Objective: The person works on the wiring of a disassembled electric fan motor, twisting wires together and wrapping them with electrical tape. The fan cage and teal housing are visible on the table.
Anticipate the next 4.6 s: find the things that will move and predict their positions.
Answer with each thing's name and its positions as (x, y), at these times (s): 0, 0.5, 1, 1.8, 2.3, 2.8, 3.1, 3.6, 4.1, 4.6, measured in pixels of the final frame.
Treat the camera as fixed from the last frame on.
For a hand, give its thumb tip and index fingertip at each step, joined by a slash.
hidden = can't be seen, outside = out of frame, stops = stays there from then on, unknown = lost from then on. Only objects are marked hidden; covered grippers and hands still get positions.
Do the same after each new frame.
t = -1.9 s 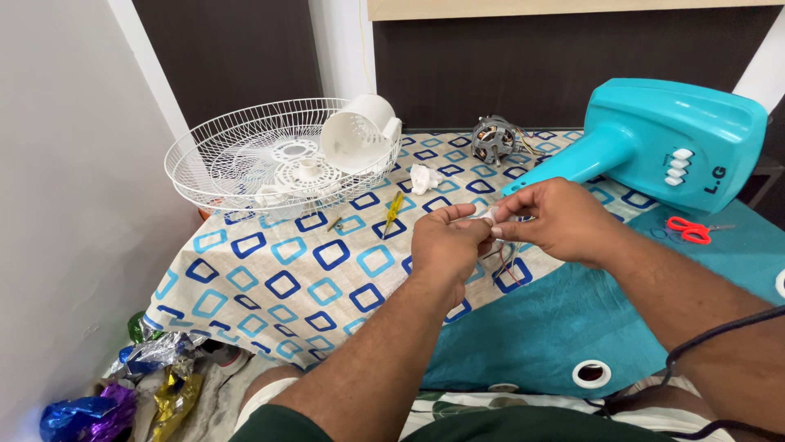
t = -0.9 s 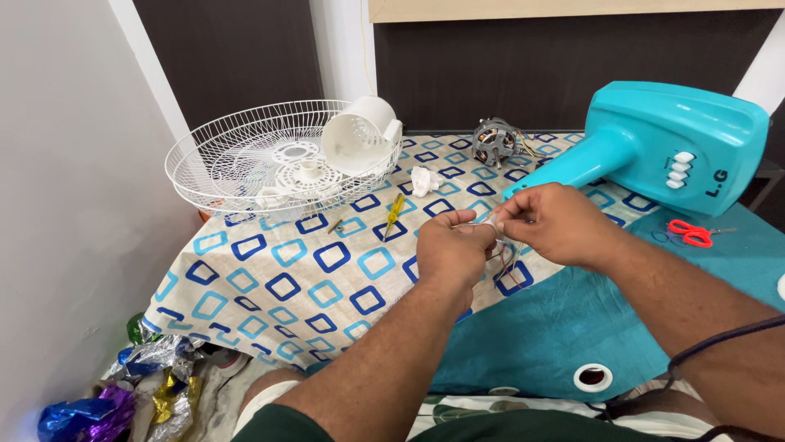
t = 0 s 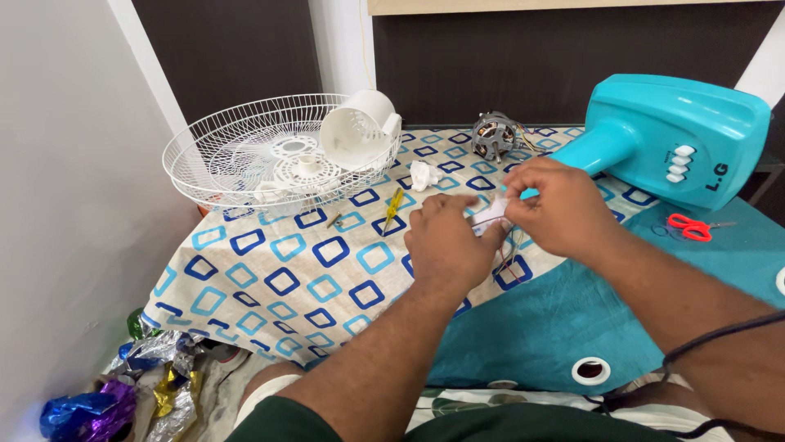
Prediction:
roll of clear adhesive tape: (488, 217) (490, 210) (492, 206) (485, 205) (488, 196) (488, 204) stops
left hand: (501, 228)/(473, 201) (504, 214)/(493, 203) (510, 206)/(492, 189) (503, 198)/(499, 205) (503, 192)/(506, 197) (510, 198)/(505, 202) (508, 199)/(495, 193) (505, 202)/(499, 200) (513, 202)/(495, 188) (511, 196)/(508, 198)
right hand: (505, 202)/(506, 194) (511, 192)/(511, 203) (520, 180)/(512, 194) (510, 195)/(508, 204) (519, 195)/(517, 189) (516, 200)/(520, 201) (513, 200)/(514, 205) (515, 206)/(518, 206) (520, 201)/(515, 189) (519, 199)/(523, 193)

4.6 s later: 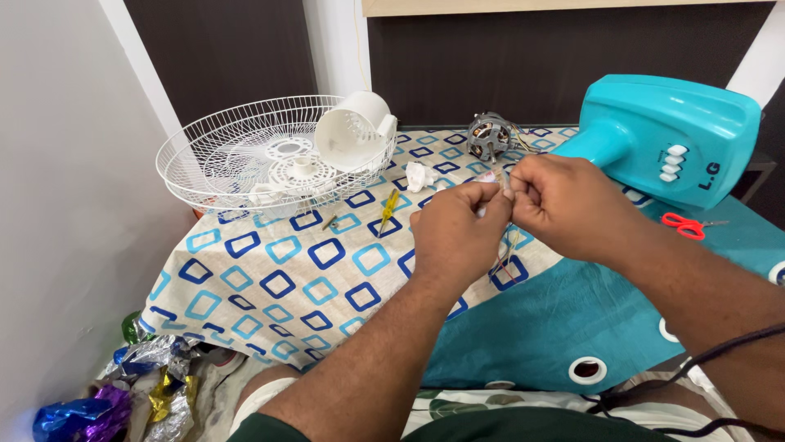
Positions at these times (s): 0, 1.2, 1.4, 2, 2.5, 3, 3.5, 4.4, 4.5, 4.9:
roll of clear adhesive tape: (486, 206) (504, 222) (504, 221) (501, 216) (490, 209) (488, 203) (480, 198) (495, 204) (493, 202) (484, 198)
left hand: (508, 196)/(505, 198) (514, 194)/(513, 198) (505, 195)/(504, 201) (503, 188)/(505, 194) (506, 192)/(503, 195) (503, 194)/(502, 198) (495, 189)/(492, 187) (509, 193)/(495, 206) (516, 191)/(520, 211) (505, 188)/(501, 209)
right hand: (516, 199)/(520, 192) (519, 195)/(519, 201) (519, 193)/(521, 197) (514, 189)/(516, 182) (517, 197)/(521, 196) (525, 186)/(537, 189) (523, 172)/(514, 169) (540, 153)/(532, 166) (534, 157)/(523, 171) (518, 184)/(503, 169)

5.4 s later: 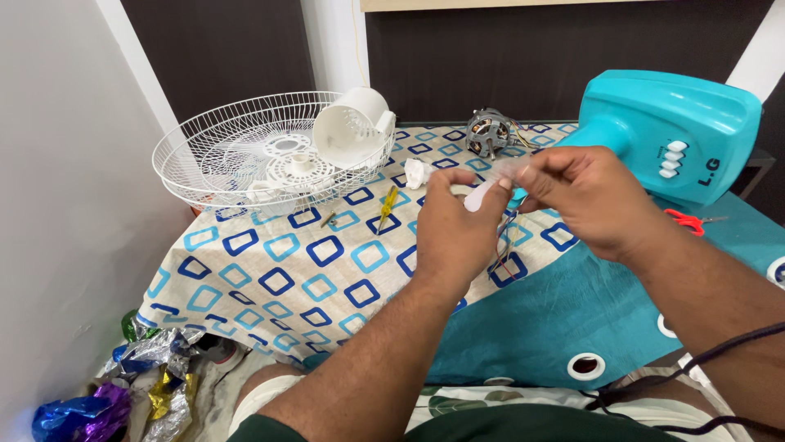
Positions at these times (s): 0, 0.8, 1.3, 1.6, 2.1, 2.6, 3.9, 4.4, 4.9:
roll of clear adhesive tape: (482, 196) (483, 202) (500, 224) (508, 242) (506, 242) (504, 248) (510, 242) stops
left hand: (507, 183)/(475, 185) (511, 177)/(500, 187) (516, 180)/(510, 175) (514, 175)/(518, 177) (515, 168)/(522, 175) (514, 176)/(514, 190) (513, 170)/(523, 175) (514, 172)/(522, 177) (518, 168)/(528, 172)
right hand: (519, 173)/(503, 177) (537, 168)/(513, 157) (533, 168)/(513, 165) (532, 156)/(536, 176) (533, 155)/(533, 177) (526, 163)/(525, 185) (533, 155)/(539, 174) stops

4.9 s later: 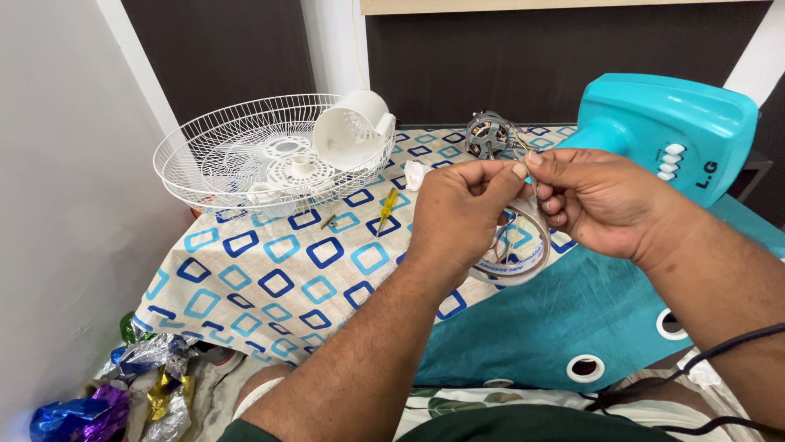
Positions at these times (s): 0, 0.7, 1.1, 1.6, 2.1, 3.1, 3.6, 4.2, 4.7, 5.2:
roll of clear adhesive tape: (513, 243) (512, 244) (508, 250) (512, 248) (511, 249) (511, 255) (513, 247) (508, 243) (505, 233) (501, 210)
left hand: (519, 170)/(529, 174) (518, 171)/(529, 176) (517, 175)/(520, 190) (520, 172)/(530, 176) (519, 173)/(530, 176) (516, 182)/(510, 197) (511, 175)/(526, 184) (514, 182)/(517, 188) (503, 171)/(512, 179) (507, 165)/(503, 159)
right hand: (538, 155)/(543, 176) (537, 157)/(539, 177) (527, 167)/(530, 188) (538, 160)/(532, 175) (534, 167)/(536, 181) (527, 173)/(524, 179) (532, 157)/(536, 175) (531, 162)/(540, 176) (527, 168)/(518, 156) (530, 167)/(522, 162)

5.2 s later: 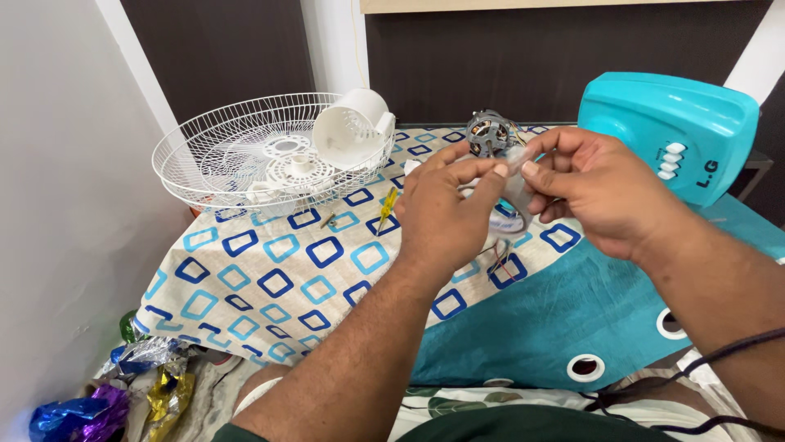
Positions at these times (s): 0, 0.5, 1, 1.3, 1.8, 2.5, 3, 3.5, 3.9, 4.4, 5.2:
roll of clear adhesive tape: (502, 209) (507, 219) (499, 217) (502, 225) (504, 223) (510, 231) (521, 235) (529, 237) (521, 232) (514, 228) (522, 235)
left hand: (508, 163)/(504, 157) (503, 167)/(504, 189) (503, 163)/(501, 174) (504, 164)/(501, 176) (508, 162)/(503, 177) (506, 167)/(497, 182) (506, 161)/(501, 183) (514, 165)/(508, 183) (503, 155)/(503, 173) stops
right hand: (531, 165)/(523, 160) (517, 169)/(514, 155) (524, 159)/(505, 173) (524, 158)/(507, 174) (526, 158)/(507, 174) (524, 162)/(512, 176) stops

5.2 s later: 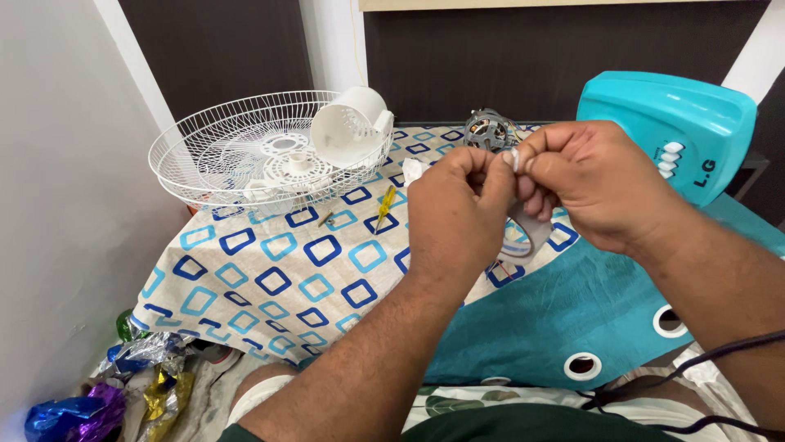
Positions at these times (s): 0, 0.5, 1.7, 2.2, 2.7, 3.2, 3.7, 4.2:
roll of clear adhesive tape: (521, 235) (515, 232) (523, 235) (527, 222) (528, 220) (520, 214) (520, 212) (500, 171)
left hand: (509, 157)/(500, 173) (512, 158)/(503, 177) (518, 154)/(507, 173) (503, 148)/(507, 169) (525, 153)/(512, 167) (512, 167)/(513, 179) (511, 190)/(507, 198) (501, 169)/(509, 186)
right hand: (526, 160)/(515, 172) (524, 153)/(514, 173) (533, 151)/(522, 168) (534, 147)/(533, 153) (530, 147)/(522, 157) (516, 163)/(514, 182) (513, 180)/(524, 194) (512, 176)/(502, 166)

